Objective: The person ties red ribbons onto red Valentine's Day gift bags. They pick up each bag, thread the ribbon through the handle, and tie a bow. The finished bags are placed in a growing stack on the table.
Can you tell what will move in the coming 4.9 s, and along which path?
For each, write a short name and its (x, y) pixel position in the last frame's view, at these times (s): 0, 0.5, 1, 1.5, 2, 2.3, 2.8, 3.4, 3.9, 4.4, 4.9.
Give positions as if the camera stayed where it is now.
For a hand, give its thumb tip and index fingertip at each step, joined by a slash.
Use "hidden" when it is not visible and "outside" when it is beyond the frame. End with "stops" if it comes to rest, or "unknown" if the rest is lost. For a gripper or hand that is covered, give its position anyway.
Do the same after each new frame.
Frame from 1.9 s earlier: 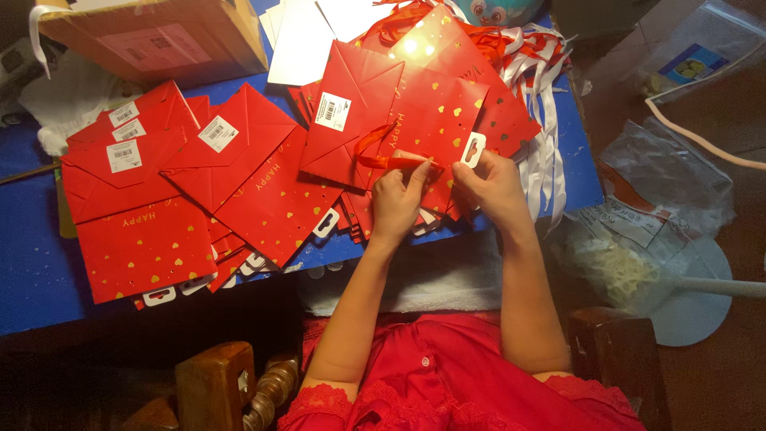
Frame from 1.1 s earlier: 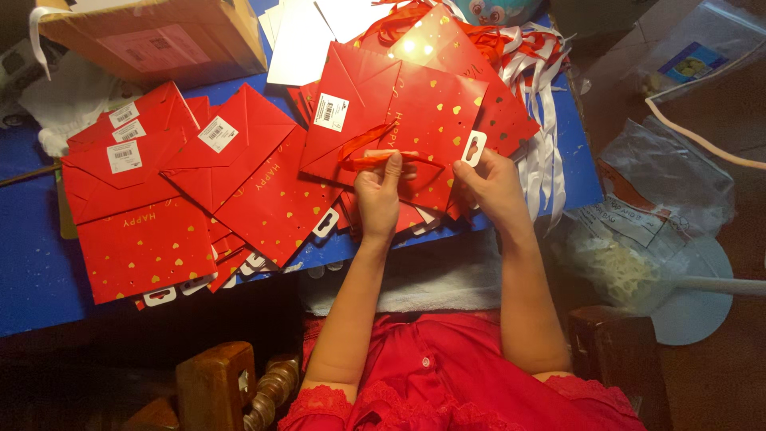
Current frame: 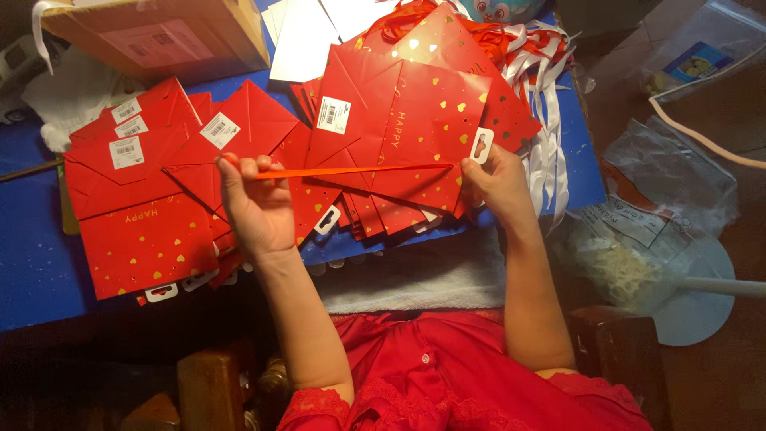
red Valentine's gift bag with gold hearts: (397, 128) (393, 153) stops
red satin ribbon: (329, 171) (413, 170) (416, 177) (421, 177) (417, 162) (388, 155) (379, 152) (413, 188) stops
left hand: (218, 166)/(236, 160) (412, 146)/(415, 146) (435, 136)/(434, 143) (442, 138)/(435, 143) (411, 147)/(419, 121) (389, 109)/(405, 107) (402, 92)/(428, 118) (438, 134)/(436, 139) (438, 131)/(437, 133) (439, 142)/(439, 134) (435, 143)/(436, 134)
right hand: (465, 160)/(464, 163) (472, 177)/(472, 158) (466, 139)/(454, 129) (457, 144)/(450, 134) (453, 143)/(457, 138) (453, 148)/(458, 140) (456, 151)/(454, 137) (453, 147)/(450, 137) (452, 143)/(451, 136) (478, 127)/(473, 129) (478, 133)/(478, 117)

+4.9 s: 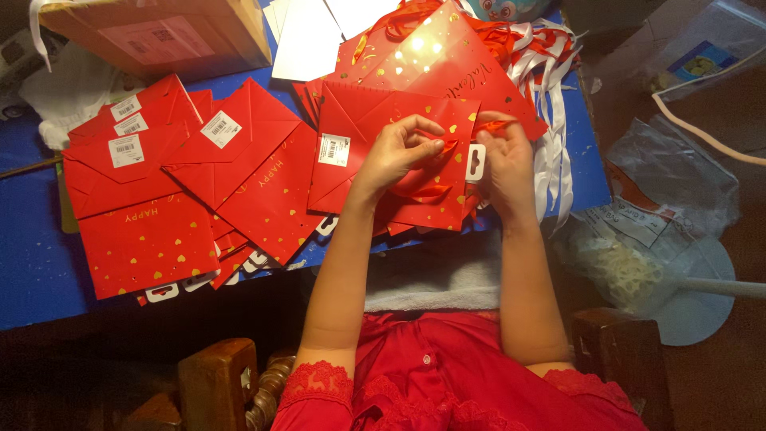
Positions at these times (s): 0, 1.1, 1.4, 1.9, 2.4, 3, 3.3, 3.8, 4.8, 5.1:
red satin ribbon: (421, 189) (438, 172) (454, 153) (495, 142) (512, 143) (512, 133) (523, 131) (532, 141) (408, 160) (426, 170)
left hand: (439, 144)/(440, 135) (442, 147)/(442, 143) (444, 146)/(444, 145) (445, 142)/(444, 141) (442, 139)/(445, 138) (445, 147)/(449, 137) (469, 186)/(451, 132) (438, 178)/(437, 145) (369, 193)/(387, 163) (411, 197)/(423, 175)
right hand: (483, 135)/(483, 118) (463, 149)/(455, 141) (474, 135)/(471, 137) (469, 138)/(466, 134) (495, 127)/(488, 131) (490, 130)/(486, 128) (502, 128)/(496, 126) (532, 135)/(527, 131) (486, 176)/(507, 129) (473, 176)/(481, 162)

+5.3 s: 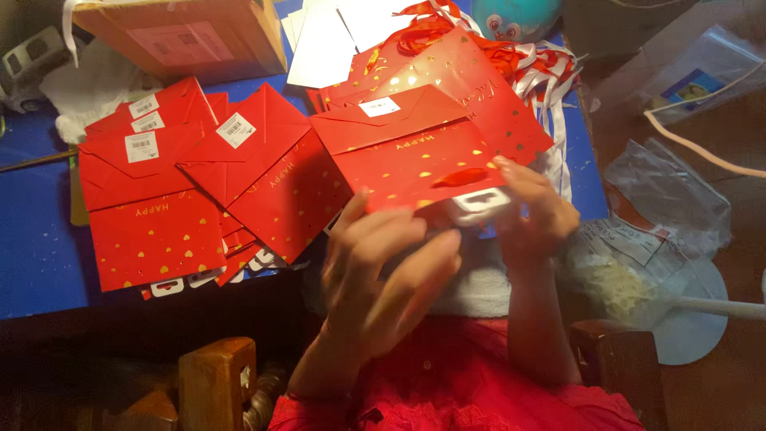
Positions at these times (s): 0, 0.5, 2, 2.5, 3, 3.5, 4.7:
red Valentine's gift bag with gold hearts: (409, 153) (415, 128) (407, 129) (402, 128) (395, 124) (400, 127) (402, 130)
red satin ribbon: hidden hidden (499, 108) (512, 162) (502, 129) (505, 131) (441, 158)
left hand: (445, 260)/(441, 248) (468, 193)/(461, 164) (475, 172)/(449, 142) (453, 168)/(445, 151) (432, 164)/(436, 150) (442, 169)/(439, 154) (398, 143)/(402, 143)
right hand: (505, 180)/(506, 172) (474, 183)/(481, 156) (468, 151)/(472, 156) (508, 190)/(520, 185) (455, 168)/(457, 162) (454, 165)/(456, 162) (467, 167)/(472, 167)

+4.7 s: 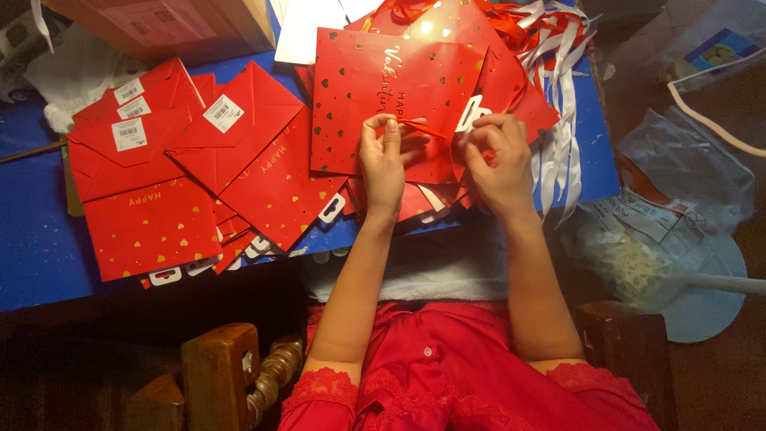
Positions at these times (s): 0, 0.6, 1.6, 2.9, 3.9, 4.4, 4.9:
red satin ribbon: (437, 134) (427, 131) (421, 131) (428, 131) (423, 149) (443, 145) (423, 132)
left hand: (390, 120)/(396, 119) (396, 119)/(401, 120) (435, 130)/(415, 108) (415, 123)/(421, 119) (396, 120)/(403, 121) (444, 139)/(439, 137) (403, 126)/(398, 128)
right hand: (465, 143)/(471, 143) (473, 143)/(482, 135) (451, 146)/(466, 148) (446, 146)/(448, 138) (447, 142)/(449, 136) stops

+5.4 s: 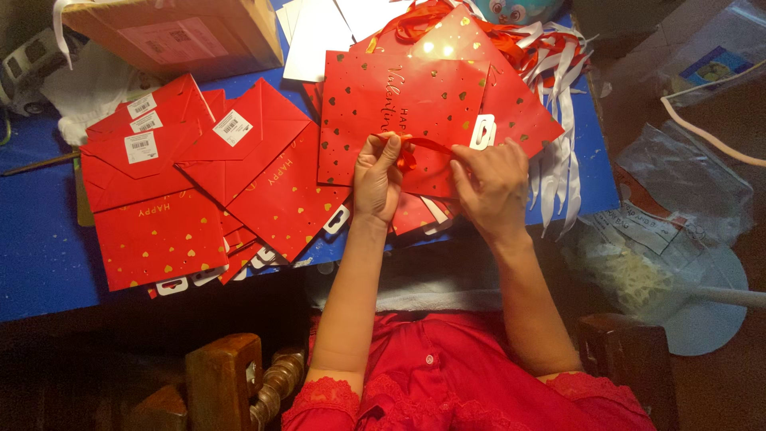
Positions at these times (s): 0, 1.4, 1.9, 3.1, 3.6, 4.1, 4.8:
red Valentine's gift bag with gold hearts: (401, 123) (399, 123) (398, 124) (388, 159) stops
red satin ribbon: (424, 145) (425, 163) (436, 179) (432, 203) (430, 201) (427, 203) (424, 189)
left hand: (393, 140)/(393, 137) (387, 138)/(387, 136) (438, 170)/(434, 170) (431, 131)/(436, 129) (434, 129)/(439, 128) (440, 133)/(442, 135) (440, 142)/(441, 135)
right hand: (455, 164)/(456, 150) (468, 157)/(475, 161) (487, 149)/(477, 143) (488, 128)/(460, 120) (481, 132)/(458, 123) (469, 135)/(452, 123) (492, 126)/(486, 124)

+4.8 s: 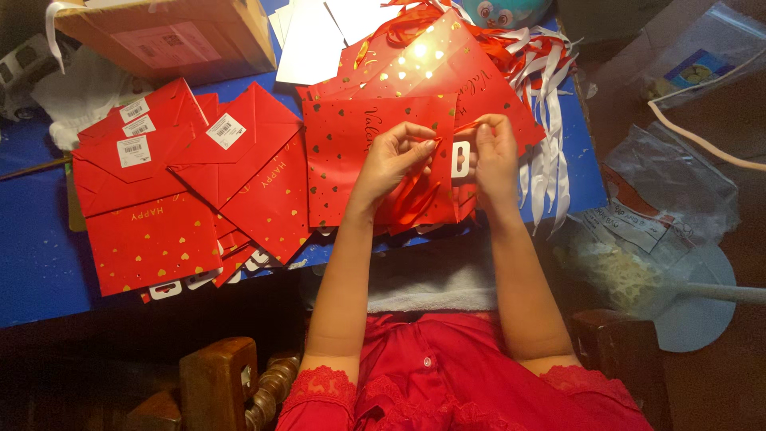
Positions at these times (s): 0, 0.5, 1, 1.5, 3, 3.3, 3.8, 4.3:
red satin ribbon: (416, 189) (415, 190) (416, 182) (462, 124) (485, 117) (495, 119) (512, 120) (519, 126)
left hand: (431, 143)/(433, 136) (430, 144)/(434, 139) (431, 142)/(434, 134) (429, 143)/(432, 133) (424, 135)/(427, 133) (419, 127)/(428, 134) (433, 135)/(433, 135) (444, 178)/(425, 136)
right hand: (483, 126)/(476, 125) (453, 133)/(447, 138) (466, 122)/(459, 117) (460, 134)/(454, 117) (458, 128)/(455, 135) (487, 124)/(482, 117) (507, 121)/(495, 111) (521, 134)/(511, 116)

